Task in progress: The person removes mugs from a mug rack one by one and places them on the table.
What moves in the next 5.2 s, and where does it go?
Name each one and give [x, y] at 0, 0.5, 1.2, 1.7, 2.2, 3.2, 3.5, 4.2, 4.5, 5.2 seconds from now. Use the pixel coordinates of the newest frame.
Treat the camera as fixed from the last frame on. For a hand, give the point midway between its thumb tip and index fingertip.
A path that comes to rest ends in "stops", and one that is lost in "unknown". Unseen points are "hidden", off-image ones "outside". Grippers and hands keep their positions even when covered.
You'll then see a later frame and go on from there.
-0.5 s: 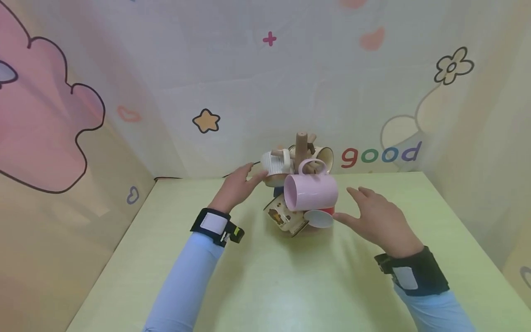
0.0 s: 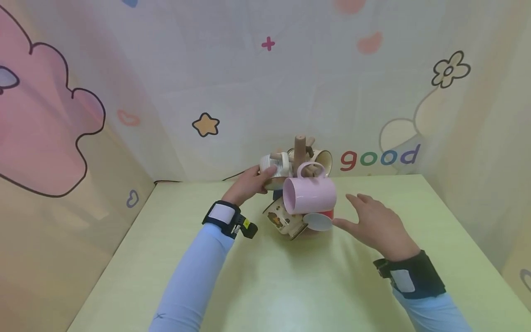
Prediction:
white ribbed mug: [275, 170] [274, 167] [240, 174] [236, 182] [236, 177] [258, 168] [260, 167] [263, 167] [272, 165] [303, 145]
left hand: [278, 169] [276, 165] [243, 169] [238, 178] [239, 173] [259, 167] [263, 166] [261, 166] [241, 164] [237, 204]
right hand: [340, 207] [342, 210] [343, 216] [344, 218] [345, 208] [286, 185] [280, 181] [282, 176] [292, 173] [322, 155]

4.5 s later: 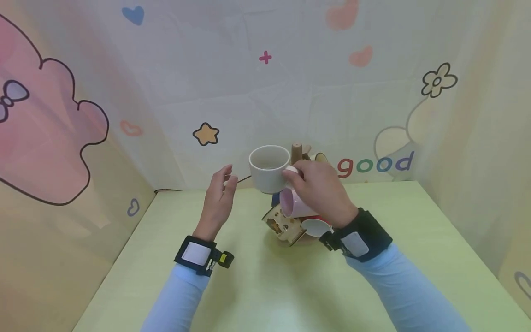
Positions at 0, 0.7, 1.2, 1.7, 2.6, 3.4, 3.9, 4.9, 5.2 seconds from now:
white ribbed mug: [270, 169] [301, 149] [367, 135] [380, 181] [364, 195] stops
cream patterned mug with brown handle: [319, 159] [319, 159] [319, 159] [319, 159] [319, 159] [319, 159] [319, 159] [303, 158] [279, 165]
wooden mug rack: [297, 155] [297, 155] [297, 155] [297, 155] [297, 155] [297, 155] [297, 155] [288, 165] [284, 167]
pink mug: [293, 203] [293, 203] [293, 203] [293, 203] [293, 203] [293, 203] [293, 203] [295, 195] [299, 191]
red mug: [315, 226] [315, 226] [315, 226] [315, 226] [315, 226] [315, 226] [315, 226] [312, 219] [314, 209]
left hand: [241, 170] [237, 210] [236, 215] [236, 219] [240, 226] [245, 203] [266, 172] [271, 169] [270, 172]
right hand: [290, 178] [318, 160] [373, 146] [386, 189] [369, 207] [362, 176] [315, 176] [308, 173] [306, 167]

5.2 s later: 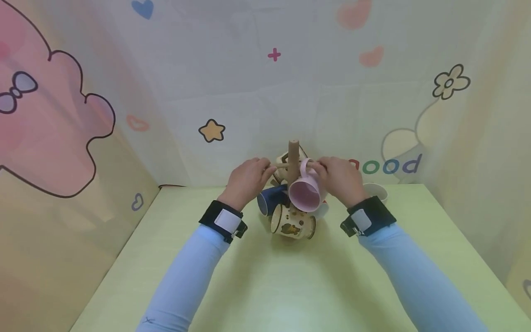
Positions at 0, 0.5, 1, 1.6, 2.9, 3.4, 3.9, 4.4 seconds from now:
cream patterned mug with brown handle: [286, 164] [281, 162] [276, 161] [277, 167] [273, 169] [274, 170] [274, 172] [273, 175]
pink mug: [306, 191] [307, 187] [311, 184] [300, 192] [319, 173] [308, 160] [307, 158] [300, 160]
cream patterned mug with brown handle: [293, 223] [294, 222] [298, 220] [298, 220] [296, 220] [302, 218] [309, 211] [310, 201]
dark blue mug: [271, 200] [269, 205] [268, 210] [267, 207] [269, 210] [272, 212] [278, 215] [282, 216]
red mug: [321, 209] [318, 205] hidden hidden hidden hidden [301, 188] [264, 194]
left hand: [276, 171] [278, 175] [281, 176] [270, 158] [273, 150] [276, 152] [273, 154] [270, 158]
right hand: [313, 167] [312, 160] [313, 157] [294, 171] [287, 178] [295, 177] [303, 170] [305, 161]

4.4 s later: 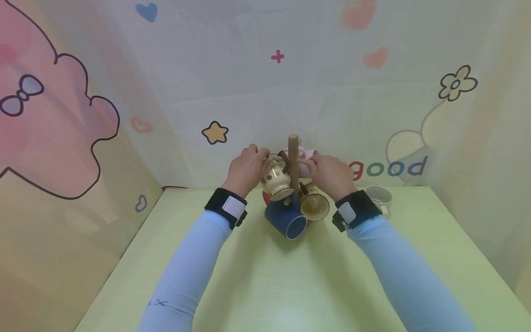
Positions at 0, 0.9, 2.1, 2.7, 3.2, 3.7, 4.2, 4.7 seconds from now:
cream patterned mug with brown handle: [276, 177] [276, 179] [273, 177] [274, 178] [274, 178] [270, 175] [260, 172] [251, 184]
left hand: [273, 160] [273, 161] [261, 177] [269, 176] [275, 176] [271, 173] [260, 171] [254, 181]
right hand: [309, 163] [310, 157] [327, 201] [329, 215] [331, 217] [333, 218] [334, 219] [337, 222]

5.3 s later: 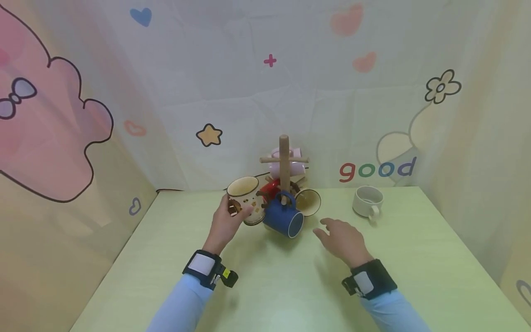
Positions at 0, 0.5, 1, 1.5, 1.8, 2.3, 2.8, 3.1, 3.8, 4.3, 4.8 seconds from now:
cream patterned mug with brown handle: [246, 200] [262, 209] [274, 214] [272, 214] [275, 214] [289, 207] [320, 189] [347, 182] [392, 174] [407, 190] [399, 200]
left hand: [250, 196] [265, 206] [274, 213] [273, 211] [269, 206] [241, 218] [235, 233] [236, 235] [237, 237] [235, 238] [234, 241]
right hand: [318, 223] [294, 226] [290, 227] [289, 224] [293, 221] [305, 214] [336, 199] [358, 191] [401, 184] [414, 202] [408, 208]

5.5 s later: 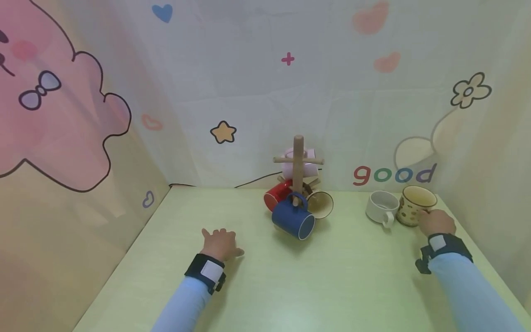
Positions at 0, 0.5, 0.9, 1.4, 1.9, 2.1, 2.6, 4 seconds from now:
left hand: [245, 241] [246, 240] [249, 233] [259, 204] [271, 176] [279, 168] [282, 165] [283, 170]
right hand: [420, 212] [420, 213] [424, 210] [378, 176] [331, 164] [321, 162] [318, 165] [317, 160]

